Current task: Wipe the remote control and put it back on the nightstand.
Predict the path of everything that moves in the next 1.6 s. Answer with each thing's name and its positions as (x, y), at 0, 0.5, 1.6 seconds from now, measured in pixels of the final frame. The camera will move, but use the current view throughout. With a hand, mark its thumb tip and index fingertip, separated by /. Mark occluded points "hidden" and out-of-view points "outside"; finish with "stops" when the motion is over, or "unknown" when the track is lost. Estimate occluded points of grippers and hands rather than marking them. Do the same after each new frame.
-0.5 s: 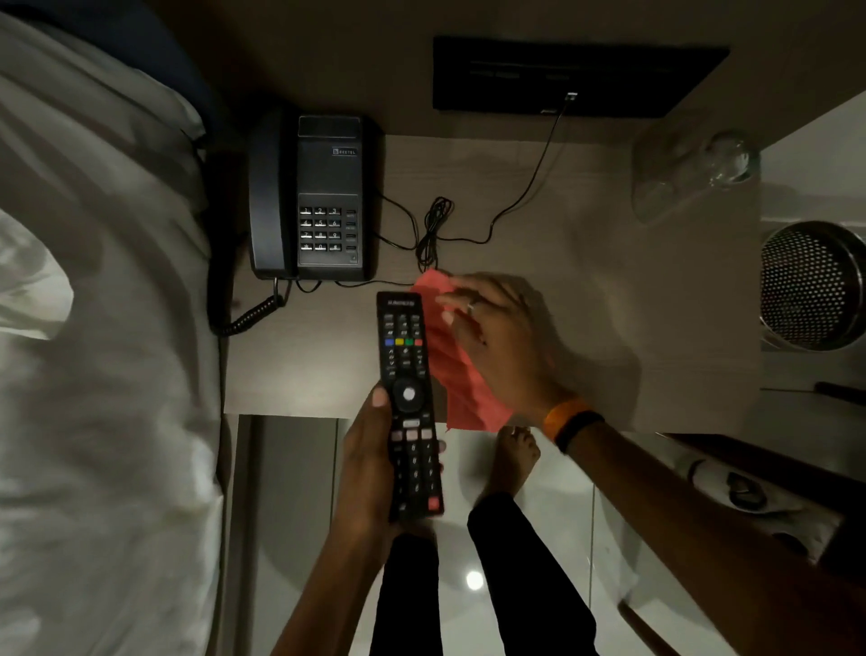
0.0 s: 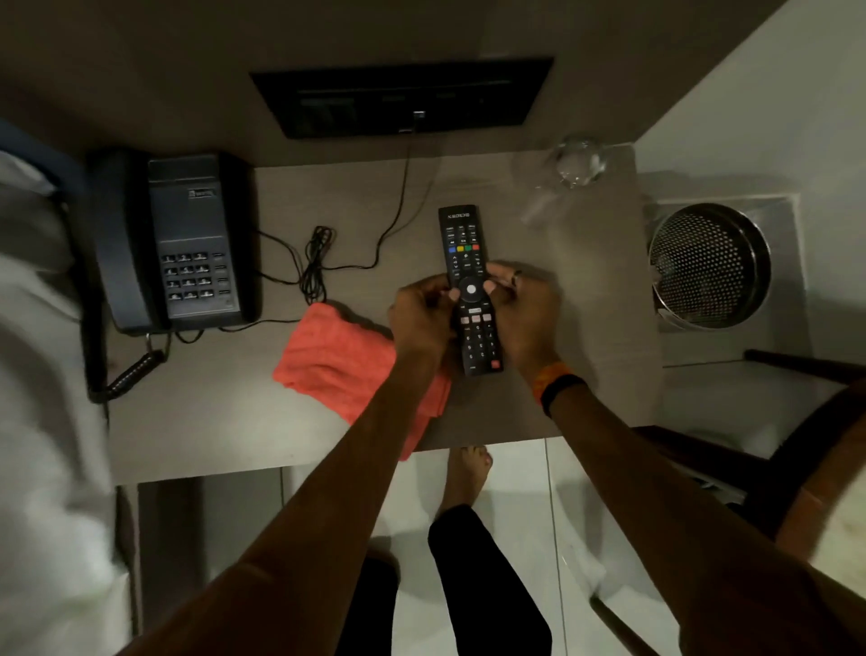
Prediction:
black remote control: (471, 289) (467, 292) (585, 362)
red cleaning cloth: (355, 372) (376, 384) (850, 650)
left hand: (448, 295)/(454, 283) (375, 338)/(388, 299) outside
right hand: (495, 284)/(496, 270) (450, 327)/(449, 305) outside

